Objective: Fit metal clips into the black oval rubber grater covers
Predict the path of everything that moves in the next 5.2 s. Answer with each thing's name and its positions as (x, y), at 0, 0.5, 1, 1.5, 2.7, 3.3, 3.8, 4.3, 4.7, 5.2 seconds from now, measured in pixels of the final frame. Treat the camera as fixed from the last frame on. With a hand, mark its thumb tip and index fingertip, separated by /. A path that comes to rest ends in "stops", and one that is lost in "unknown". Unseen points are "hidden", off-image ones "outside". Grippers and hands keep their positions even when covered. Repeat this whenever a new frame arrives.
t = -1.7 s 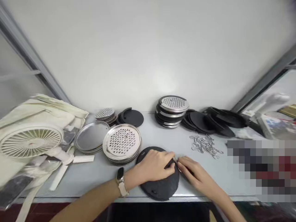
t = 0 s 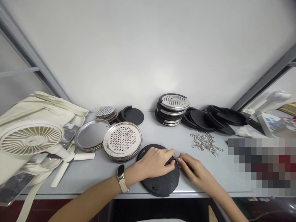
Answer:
left hand: (174, 162)/(171, 159) (174, 161)/(170, 158) (173, 162)/(171, 158) (174, 163)/(172, 159) (174, 164)/(171, 161) (174, 163)/(171, 158) (176, 164)/(170, 159) (173, 160)/(171, 151) (172, 164)/(171, 161) (173, 163)/(180, 154)

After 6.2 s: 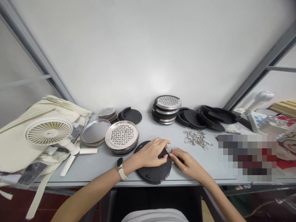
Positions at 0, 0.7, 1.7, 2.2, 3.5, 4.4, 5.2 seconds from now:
left hand: (167, 156)/(172, 146) (167, 155)/(173, 150) (166, 154)/(173, 151) (166, 155)/(173, 152) (166, 156)/(171, 153) (165, 149)/(167, 150) (167, 155)/(170, 150)

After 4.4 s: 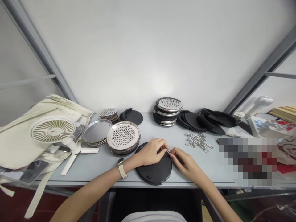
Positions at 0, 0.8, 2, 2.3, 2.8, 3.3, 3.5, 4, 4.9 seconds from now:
left hand: (166, 150)/(168, 151) (167, 156)/(171, 152) (166, 156)/(171, 151) (166, 157)/(171, 151) (166, 156)/(171, 151) (167, 156)/(171, 152) (167, 156)/(171, 151) (168, 157)/(170, 151) (167, 159)/(169, 150)

